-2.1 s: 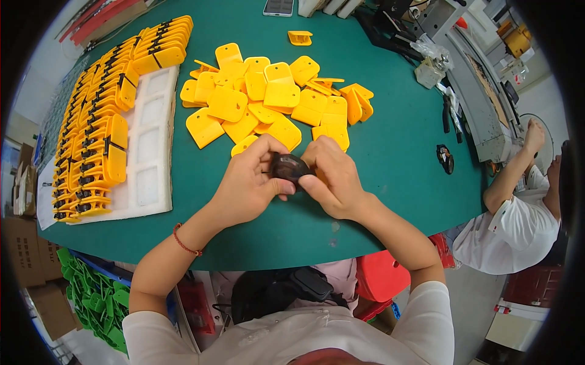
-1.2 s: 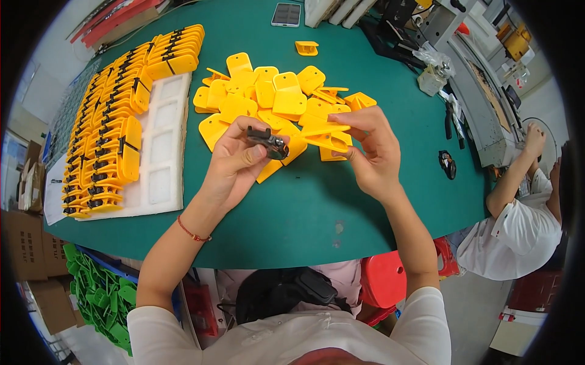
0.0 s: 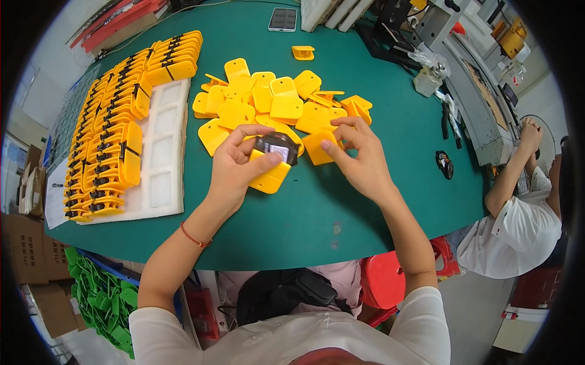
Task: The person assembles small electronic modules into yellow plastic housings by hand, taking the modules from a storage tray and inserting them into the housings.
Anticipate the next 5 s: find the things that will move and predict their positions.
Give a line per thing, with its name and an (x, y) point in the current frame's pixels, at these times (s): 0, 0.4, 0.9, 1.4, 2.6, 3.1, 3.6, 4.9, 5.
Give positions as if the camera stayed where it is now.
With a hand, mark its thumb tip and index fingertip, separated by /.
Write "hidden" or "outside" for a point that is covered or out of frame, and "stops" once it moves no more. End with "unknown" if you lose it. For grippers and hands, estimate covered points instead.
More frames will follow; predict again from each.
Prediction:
black round watch module: (277, 149) (291, 163) (278, 142) hidden (167, 81) stops
yellow plastic clip housing: (270, 176) (274, 177) (267, 149) hidden (156, 86) stops
yellow plastic clip housing: (321, 147) (323, 145) (306, 141) (178, 73) (181, 76) stops
black round watch module: (444, 164) (444, 164) (444, 164) (444, 164) (338, 165) (307, 155) (304, 155) (293, 166) (293, 166)
left hand: (278, 155)/(270, 129) (297, 178)/(286, 149) (290, 161)/(280, 133) (162, 82)/(165, 68) (313, 152)/(310, 147) (287, 130)/(298, 135) (297, 147)/(303, 132) (276, 162)/(294, 137) (279, 162)/(296, 137)
right hand: (325, 145)/(335, 143) (336, 141)/(337, 125) (329, 145)/(325, 116) (421, 201)/(426, 175) (340, 188)/(352, 118) (313, 174)/(314, 133) (316, 172)/(319, 145) (297, 189)/(301, 160) (298, 189)/(302, 160)

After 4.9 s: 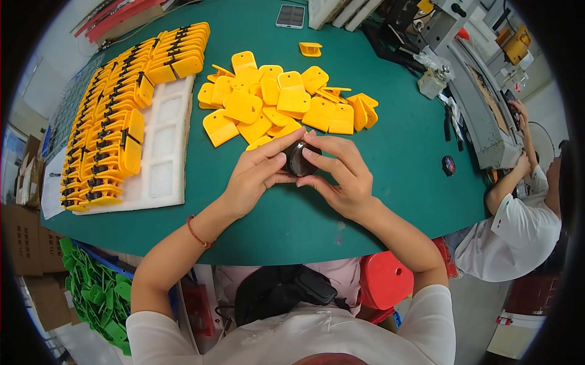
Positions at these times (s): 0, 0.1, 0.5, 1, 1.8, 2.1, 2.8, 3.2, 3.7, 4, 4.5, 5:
black round watch module: (300, 159) (300, 158) (300, 161) (300, 164) (308, 185) (306, 196) (291, 156) (285, 148) (289, 150) (282, 145) (302, 169) (291, 169)
yellow plastic clip housing: (358, 114) (358, 114) (358, 114) (358, 114) (358, 114) (358, 114) (358, 111) (351, 111) (312, 153) (294, 173) (288, 193) (289, 194)
yellow plastic clip housing: (289, 131) (289, 131) (289, 131) (289, 131) (289, 131) (289, 131) (289, 131) (289, 131) (289, 131) (289, 131) (328, 128) (314, 157)
left hand: (283, 154)/(302, 131) (285, 155)/(303, 131) (289, 161)/(303, 134) (292, 167)/(305, 137) (302, 186)/(304, 176) (305, 197)/(303, 189) (299, 177)/(293, 146) (283, 160)/(275, 139) (279, 157)/(284, 136) (281, 153)/(277, 121) (306, 184)/(298, 145) (309, 183)/(298, 136)
right hand: (302, 183)/(309, 153) (303, 183)/(309, 153) (303, 185)/(309, 156) (305, 186)/(308, 160) (309, 196)/(323, 187) (310, 205)/(325, 196) (352, 118)/(366, 92) (358, 122)/(361, 97) (315, 167)/(329, 145) (316, 143)/(320, 135) (340, 127)/(338, 109) (322, 148)/(319, 126)

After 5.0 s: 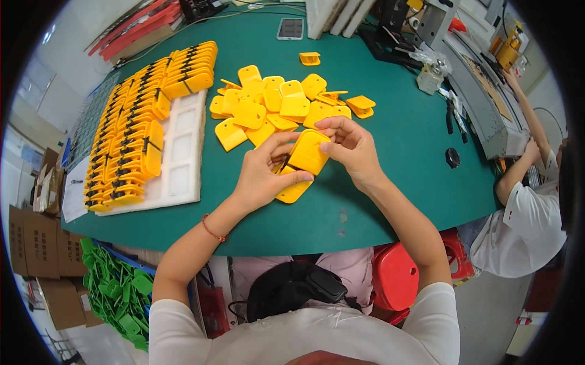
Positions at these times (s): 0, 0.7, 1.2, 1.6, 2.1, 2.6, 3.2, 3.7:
black round watch module: (291, 163) hidden hidden (186, 91) stops
yellow plastic clip housing: (292, 187) hidden hidden (176, 95) stops
yellow plastic clip housing: (310, 151) (201, 90) stops
black round watch module: (452, 158) (448, 155) (446, 153) (393, 145) (303, 156) (305, 161) (307, 175) (310, 192)
left hand: (311, 179)/(300, 137) (190, 91)/(195, 80) (192, 93)/(201, 57) (315, 198)/(328, 163) (281, 143)/(300, 137) (295, 162)/(303, 145) (300, 179)/(304, 165) (307, 191)/(307, 180)
right hand: (322, 146)/(318, 127) (444, 136)/(445, 119) (429, 162)/(460, 143) (386, 157)/(406, 115) (311, 175)/(311, 125) (308, 180)/(317, 141) (312, 181)/(323, 155) (309, 198)/(324, 190)

